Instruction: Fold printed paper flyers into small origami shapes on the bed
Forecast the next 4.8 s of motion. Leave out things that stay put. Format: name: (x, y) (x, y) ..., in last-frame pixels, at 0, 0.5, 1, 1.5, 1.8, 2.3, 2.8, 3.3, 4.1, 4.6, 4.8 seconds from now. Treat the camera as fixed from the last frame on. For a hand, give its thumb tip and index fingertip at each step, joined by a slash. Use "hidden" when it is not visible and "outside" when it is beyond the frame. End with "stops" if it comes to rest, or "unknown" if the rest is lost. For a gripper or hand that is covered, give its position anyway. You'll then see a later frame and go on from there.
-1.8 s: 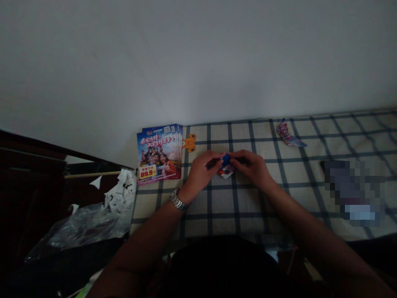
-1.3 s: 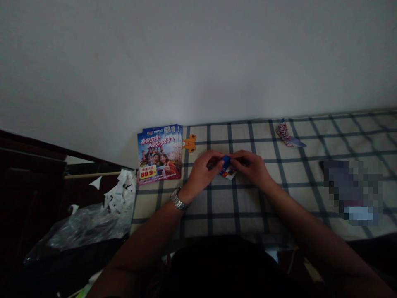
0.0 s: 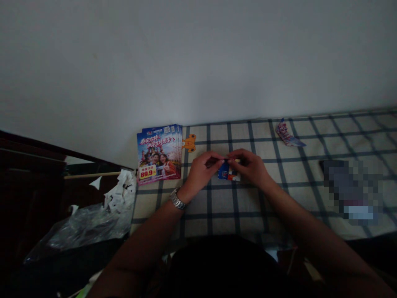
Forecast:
right hand: (229, 162)/(228, 157) (233, 156)/(232, 159) (232, 157)/(231, 158) (232, 157)/(230, 159) (233, 157)/(229, 157) (230, 160)/(230, 158) (228, 162)/(229, 160) (230, 159)/(229, 160) (234, 156)/(233, 158) (230, 166)/(230, 170) (229, 166)/(228, 169)

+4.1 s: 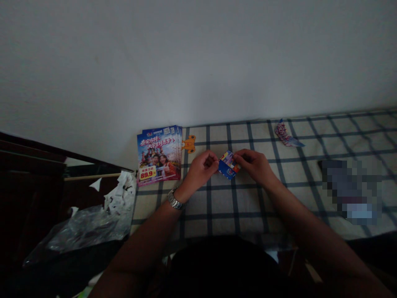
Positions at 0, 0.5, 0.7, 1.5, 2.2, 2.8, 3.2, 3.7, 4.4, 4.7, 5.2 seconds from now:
small folded printed paper flyer: (228, 165) (228, 177) (227, 178) (225, 170) (227, 167) (224, 163) (225, 163) (227, 160) (225, 159) stops
left hand: (221, 162)/(218, 163) (226, 165)/(225, 166) (225, 164)/(224, 166) (222, 162)/(221, 163) (221, 160)/(220, 162) (218, 155)/(216, 158) (218, 158)/(217, 159) (223, 169)/(229, 162) (223, 174)/(230, 162) (222, 175)/(230, 167) (221, 174)/(230, 168)
right hand: (233, 156)/(233, 159) (230, 167)/(230, 170) (228, 167)/(227, 170) (231, 161)/(229, 163) (233, 157)/(232, 160) (230, 161)/(230, 163) (231, 159)/(230, 161) (231, 157)/(229, 155) (232, 162)/(226, 159) (232, 164)/(228, 164) (232, 164)/(228, 164)

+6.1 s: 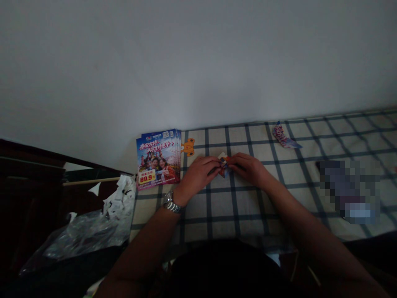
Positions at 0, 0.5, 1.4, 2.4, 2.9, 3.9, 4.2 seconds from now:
left hand: (221, 171)/(224, 167) (220, 169)/(220, 167) (218, 165)/(217, 163) (218, 163)/(216, 161) (218, 164)/(217, 161) (222, 165)/(222, 162) (219, 161)/(218, 156)
right hand: (230, 167)/(226, 167) (229, 167)/(227, 165) (230, 162)/(226, 160) (227, 162)/(223, 159) (225, 163)/(223, 155) (226, 164)/(227, 163) (230, 159)/(231, 160)

